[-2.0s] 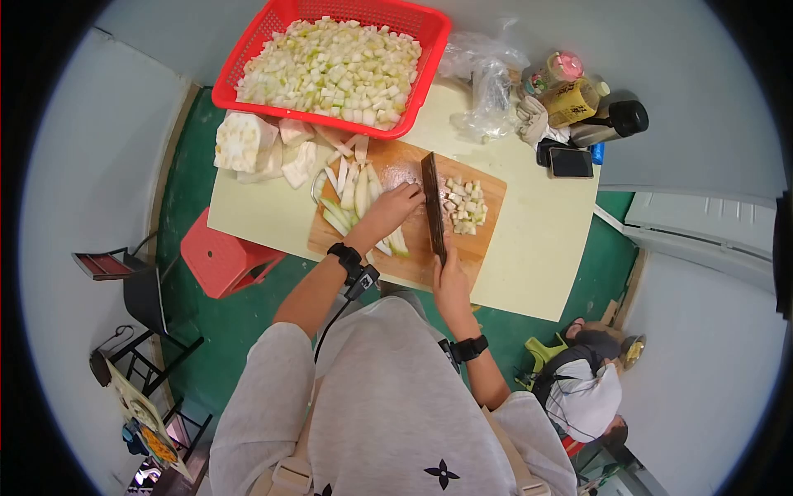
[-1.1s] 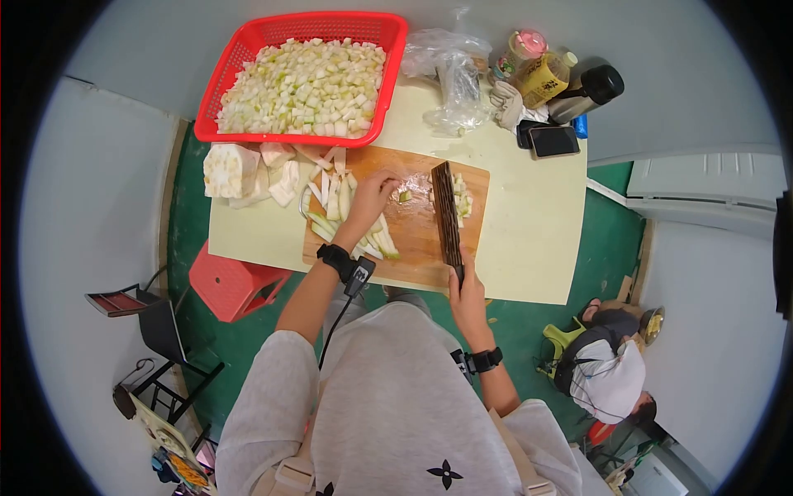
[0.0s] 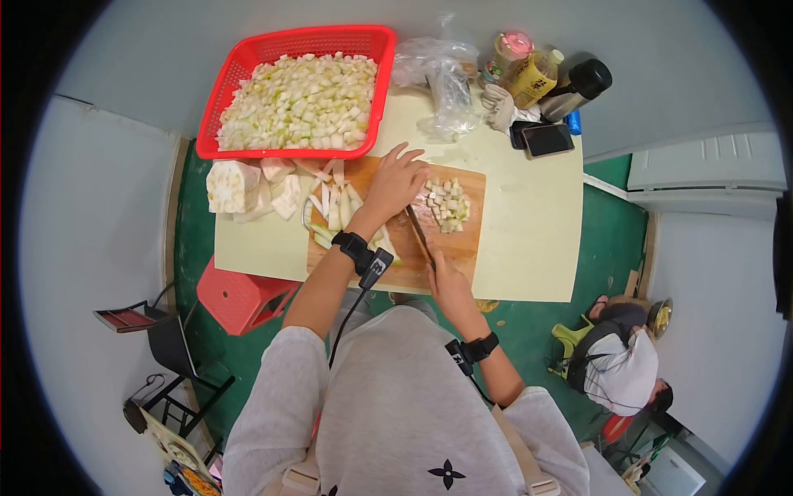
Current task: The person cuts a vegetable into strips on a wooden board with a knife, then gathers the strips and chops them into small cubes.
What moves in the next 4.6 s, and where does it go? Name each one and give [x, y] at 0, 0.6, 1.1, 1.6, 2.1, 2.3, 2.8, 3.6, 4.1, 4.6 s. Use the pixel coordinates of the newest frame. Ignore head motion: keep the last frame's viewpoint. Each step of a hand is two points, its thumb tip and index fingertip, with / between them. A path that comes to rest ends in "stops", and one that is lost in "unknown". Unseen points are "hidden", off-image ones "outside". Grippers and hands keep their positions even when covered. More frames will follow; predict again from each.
cleaver with dark patterned blade: [416, 227] [433, 221] [472, 226] [482, 229] [487, 227] [489, 227] [495, 235] [458, 218] [418, 213] [434, 219]
small green vegetable piece: [406, 203] [406, 203] [443, 190] [431, 197] hidden hidden hidden hidden hidden hidden
left hand: [426, 172]/[424, 167] [418, 163]/[411, 145] [443, 182]/[459, 182] [432, 188]/[437, 187] [450, 189]/[470, 198] [451, 191]/[471, 202] [452, 179]/[455, 180] [334, 212]/[334, 198] [352, 212]/[345, 192] [360, 211]/[354, 198]
right hand: [429, 268]/[431, 238] [444, 264]/[452, 239] [487, 270]/[494, 245] [495, 272]/[502, 249] [502, 271]/[505, 249] [505, 270]/[507, 250] [509, 276]/[514, 256] [477, 254]/[484, 228] [443, 257]/[444, 225] [456, 264]/[461, 233]

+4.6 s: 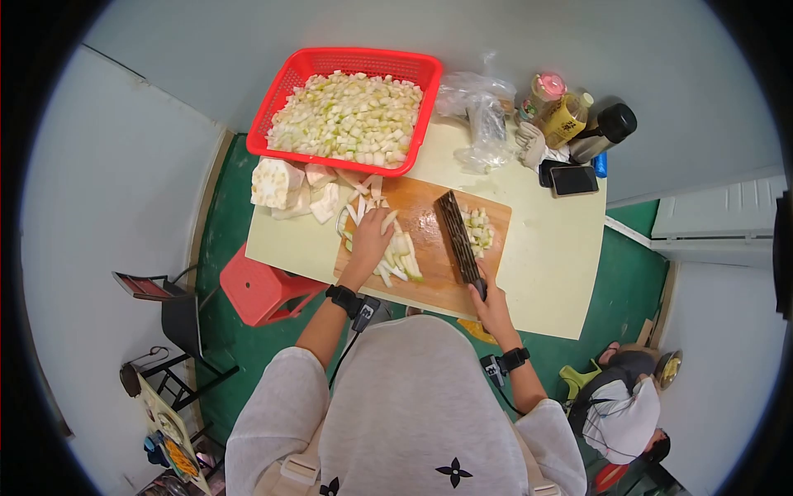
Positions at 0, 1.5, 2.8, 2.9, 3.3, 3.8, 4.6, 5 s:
pale vegetable strip: [387, 223] [434, 224] stops
left hand: [392, 226]/[388, 213] [415, 231]/[423, 219] [416, 236]/[426, 227] [416, 234]/[425, 225] [417, 232]/[424, 221] [421, 234]/[426, 221] stops
right hand: [473, 285]/[482, 257] [477, 296]/[488, 269] [462, 277]/[472, 251] [462, 283]/[471, 256] [458, 287]/[468, 258] [454, 284]/[463, 257] [456, 280]/[469, 252] [451, 286]/[462, 257]

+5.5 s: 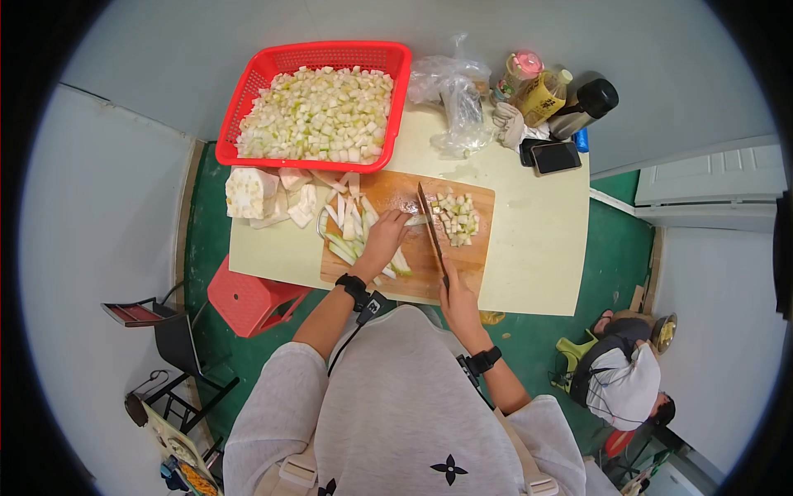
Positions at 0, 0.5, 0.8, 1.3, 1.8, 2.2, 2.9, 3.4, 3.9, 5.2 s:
cleaver with dark patterned blade: [431, 232] [429, 230] [429, 230] [422, 211] [437, 224] [428, 229] [425, 225] [430, 227] [427, 231] [435, 232]
right hand: [441, 283]/[448, 253] [441, 285]/[447, 254] [438, 283]/[443, 253] [432, 258]/[439, 232] [445, 273]/[456, 264] [439, 277]/[449, 271] [433, 267]/[444, 276] [437, 274]/[448, 283] [434, 276]/[445, 286] [439, 275]/[448, 289]

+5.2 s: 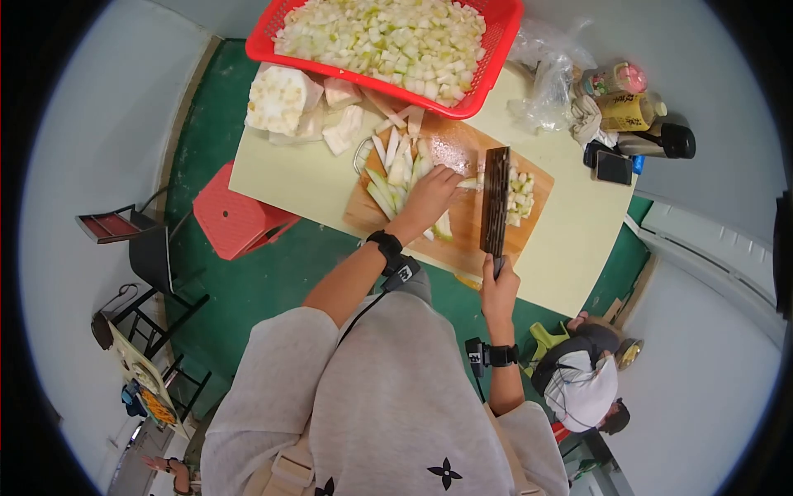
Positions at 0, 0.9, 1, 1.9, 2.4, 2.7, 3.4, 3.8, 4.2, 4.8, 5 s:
cleaver with dark patterned blade: [496, 207] [478, 205] [477, 203] [475, 204] [469, 203] [490, 208] [471, 205] [469, 204] [511, 220] [517, 234] [499, 229]
left hand: [460, 191]/[461, 179] [450, 189]/[454, 186] [450, 189]/[454, 186] [453, 189]/[453, 184] [450, 189]/[451, 186] [453, 190]/[453, 187] [452, 186]/[454, 180] [447, 189]/[454, 183] [456, 191]/[460, 186] [439, 170]/[442, 165] [379, 158]/[382, 152]
right hand: [489, 255]/[492, 272] [470, 252]/[474, 267] [468, 251]/[474, 265] [465, 255]/[468, 270] [457, 249]/[463, 263] [470, 248]/[466, 263] [463, 254]/[468, 271] [457, 249]/[463, 263] [497, 260]/[483, 276] [502, 278]/[495, 293] [490, 277]/[488, 294]

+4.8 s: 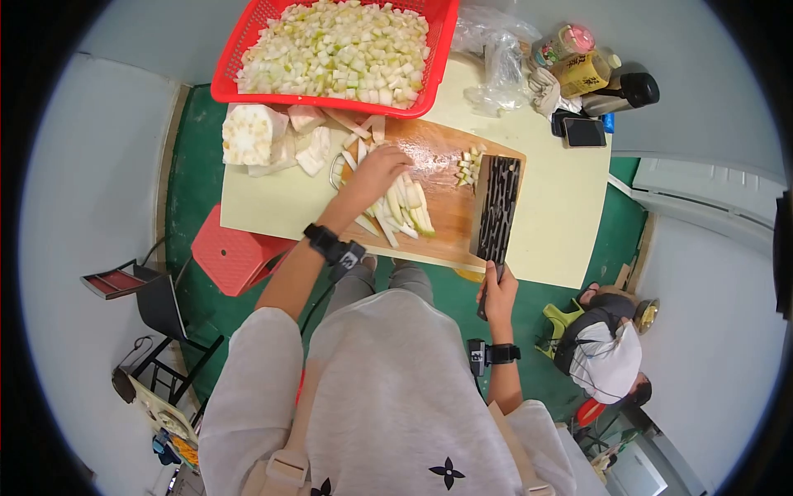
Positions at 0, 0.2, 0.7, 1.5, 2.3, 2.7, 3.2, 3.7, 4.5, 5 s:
cleaver with dark patterned blade: [496, 215] [477, 213] [477, 211] [479, 208] [488, 210] [479, 190] [465, 184] [462, 180] [462, 179] [455, 176]
green-skinned vegetable strip: [365, 224] [365, 224] [363, 225] [407, 186] [435, 167] stops
left hand: [407, 169]/[410, 164] [349, 170]/[351, 163] [352, 226]/[356, 214] [411, 197]/[410, 185] [430, 170]/[431, 158] [433, 174]/[437, 162] [430, 179]/[436, 170] stops
right hand: [490, 259]/[487, 276] [478, 261]/[479, 278] [478, 258]/[480, 275] [478, 250]/[477, 266] [484, 256]/[485, 273] [478, 242]/[485, 253] [469, 235]/[477, 245] [462, 231]/[470, 241] [460, 231]/[468, 245] [451, 225]/[459, 236]

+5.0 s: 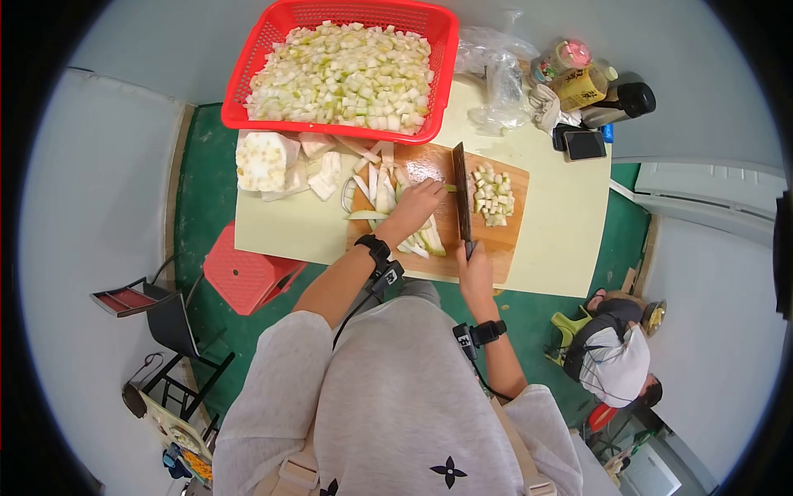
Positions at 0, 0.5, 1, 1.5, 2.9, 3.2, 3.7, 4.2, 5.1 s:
cleaver with dark patterned blade: [462, 197] [470, 196] [458, 201] [456, 194] [457, 208] [460, 183] [482, 186] [468, 188] [474, 192]
right hand: [460, 244]/[468, 254] [469, 246]/[477, 260] [458, 253]/[468, 263] [456, 243]/[466, 252] [469, 244]/[480, 243] [476, 218]/[486, 221] [492, 234]/[499, 246] [479, 235]/[488, 249] [480, 237]/[488, 247]

